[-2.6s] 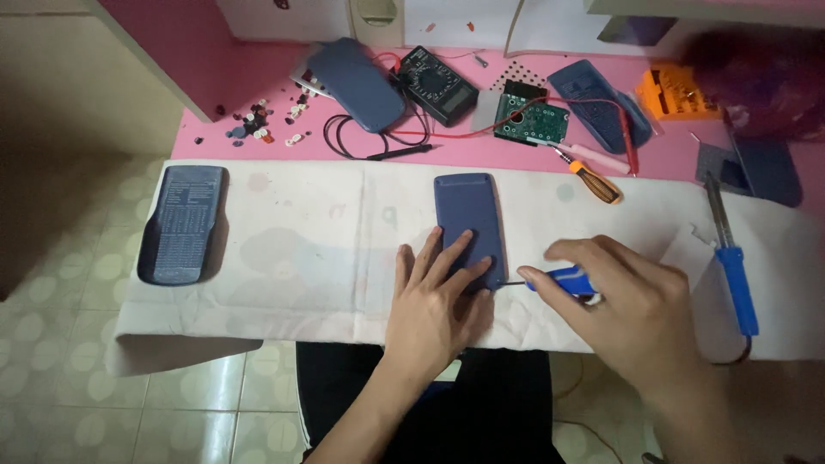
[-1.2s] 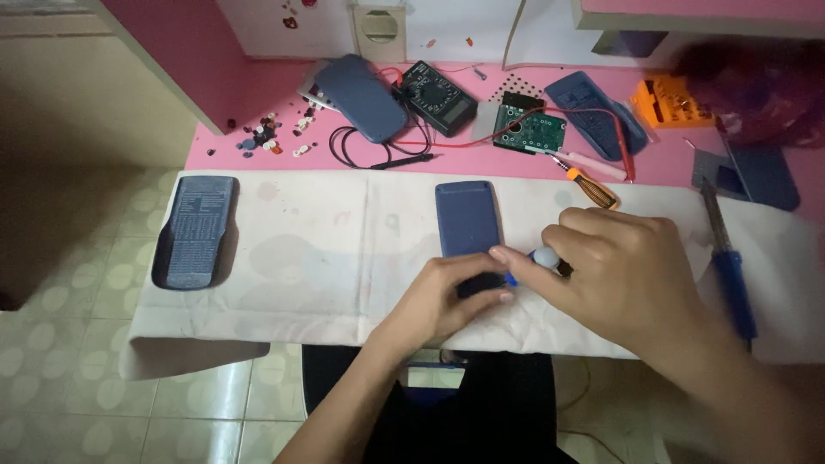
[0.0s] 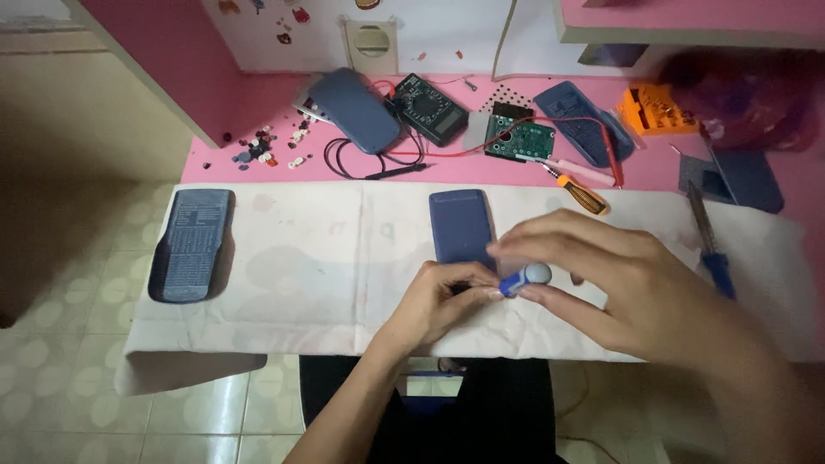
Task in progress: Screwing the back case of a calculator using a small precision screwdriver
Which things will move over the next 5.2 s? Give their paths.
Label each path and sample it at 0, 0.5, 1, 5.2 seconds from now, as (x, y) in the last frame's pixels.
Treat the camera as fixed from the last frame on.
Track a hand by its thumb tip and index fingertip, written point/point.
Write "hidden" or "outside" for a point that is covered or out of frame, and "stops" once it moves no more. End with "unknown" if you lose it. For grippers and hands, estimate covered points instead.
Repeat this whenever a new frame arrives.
right hand: (521, 297)/(496, 258) (492, 254)/(549, 271) (523, 297)/(527, 268) unknown

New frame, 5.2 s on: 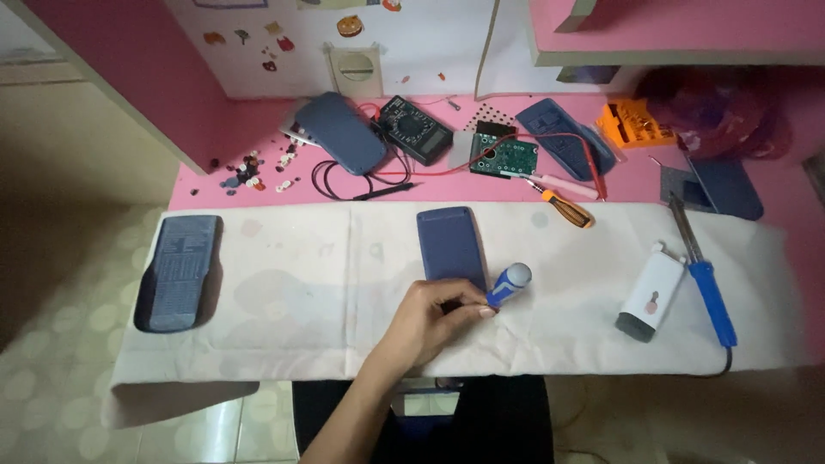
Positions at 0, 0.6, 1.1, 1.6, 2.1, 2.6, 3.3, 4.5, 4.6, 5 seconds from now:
blue precision screwdriver with grey cap: (503, 290) (502, 285) (497, 285) (488, 289) (494, 286) hidden hidden (482, 307) (491, 304) (478, 313)
left hand: (489, 309)/(489, 304) (492, 309)/(492, 305) (486, 305)/(485, 306) (485, 306)/(483, 305) (461, 270)/(483, 266) (458, 275)/(482, 270) (460, 275)/(484, 275) (480, 315)/(470, 324) (482, 319)/(471, 326) (481, 322)/(466, 327)

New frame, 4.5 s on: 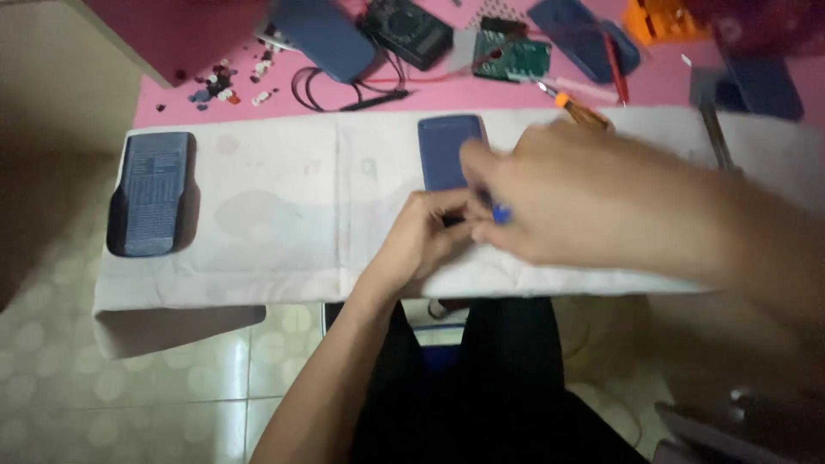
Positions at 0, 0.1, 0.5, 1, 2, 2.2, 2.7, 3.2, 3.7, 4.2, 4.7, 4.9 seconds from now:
blue precision screwdriver with grey cap: (499, 213) (511, 206) (496, 213) (499, 200) (503, 197) (504, 198) (502, 194) (501, 190) (503, 193) (505, 190) (566, 130) (546, 60)
left hand: (495, 225)/(484, 235) (498, 228)/(485, 237) (496, 232)/(479, 238) (491, 223)/(486, 228) (491, 216)/(488, 225) (492, 215)/(490, 224) (490, 212)/(491, 221) (492, 217)/(487, 225) (490, 214)/(488, 224) (493, 217)/(489, 224) (496, 223)/(484, 165) (507, 230)/(448, 134)
right hand: (489, 231)/(497, 184) (502, 232)/(498, 183) (513, 219)/(489, 195) (513, 199)/(500, 165) (521, 182)/(510, 162) (522, 179)/(513, 162) (517, 171)/(517, 153) (516, 171)/(511, 153) (520, 184)/(495, 148) (515, 178)/(499, 161) (610, 86)/(600, 74) outside

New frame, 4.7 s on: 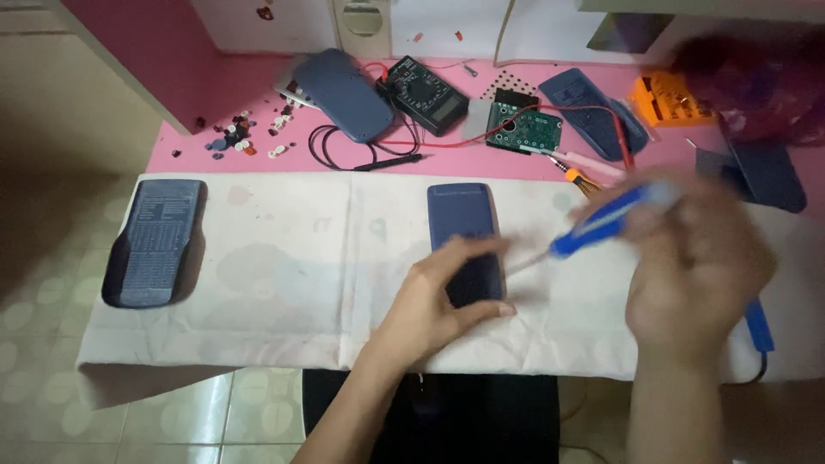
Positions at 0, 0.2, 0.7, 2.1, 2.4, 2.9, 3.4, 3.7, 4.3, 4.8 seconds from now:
blue precision screwdriver with grey cap: (586, 233) (565, 156) (537, 175) (497, 188) (500, 180) (508, 180) (502, 176) stops
left hand: (510, 307)/(499, 247) (519, 309)/(462, 209) (527, 289)/(460, 205) (489, 218)/(483, 211) (493, 219)/(503, 201) (495, 216)/(501, 201) stops
right hand: (633, 200)/(621, 183) (624, 108)/(614, 98) (573, 142)/(564, 127) (485, 173)/(519, 163) (503, 167)/(506, 146) (493, 185)/(540, 147) (493, 179)/(507, 143) (492, 181)/(513, 164) (490, 183)/(515, 173) (480, 195)/(510, 171)

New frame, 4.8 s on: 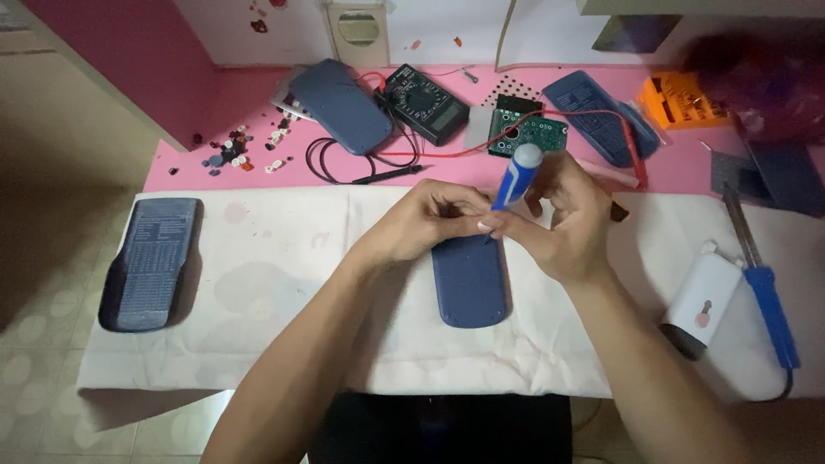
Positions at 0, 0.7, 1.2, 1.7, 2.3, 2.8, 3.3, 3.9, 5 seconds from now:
right hand: (484, 213)/(515, 186) (492, 205)/(516, 184) (496, 202)/(512, 183) (488, 207)/(522, 173) (493, 206)/(513, 180) (496, 200)/(516, 176) (495, 204)/(516, 181) (490, 202)/(517, 169) (500, 202)/(510, 178)

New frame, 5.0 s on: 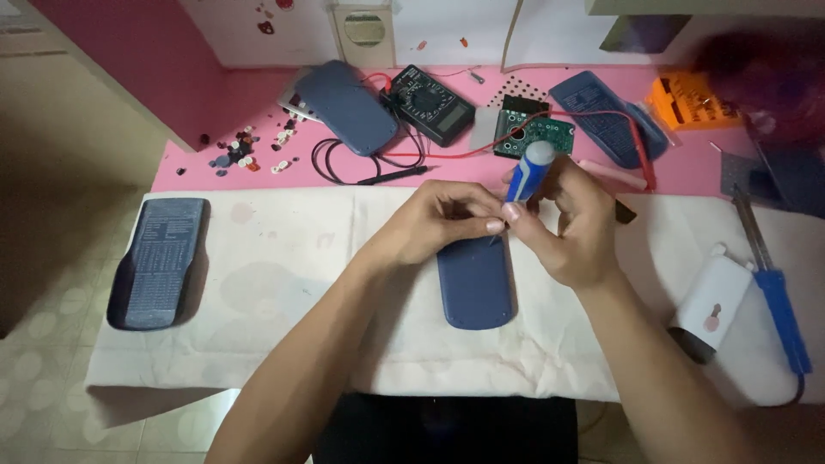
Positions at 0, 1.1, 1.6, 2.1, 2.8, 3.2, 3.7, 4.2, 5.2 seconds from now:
right hand: (507, 202)/(517, 178) (489, 206)/(509, 167) (500, 200)/(516, 171) stops

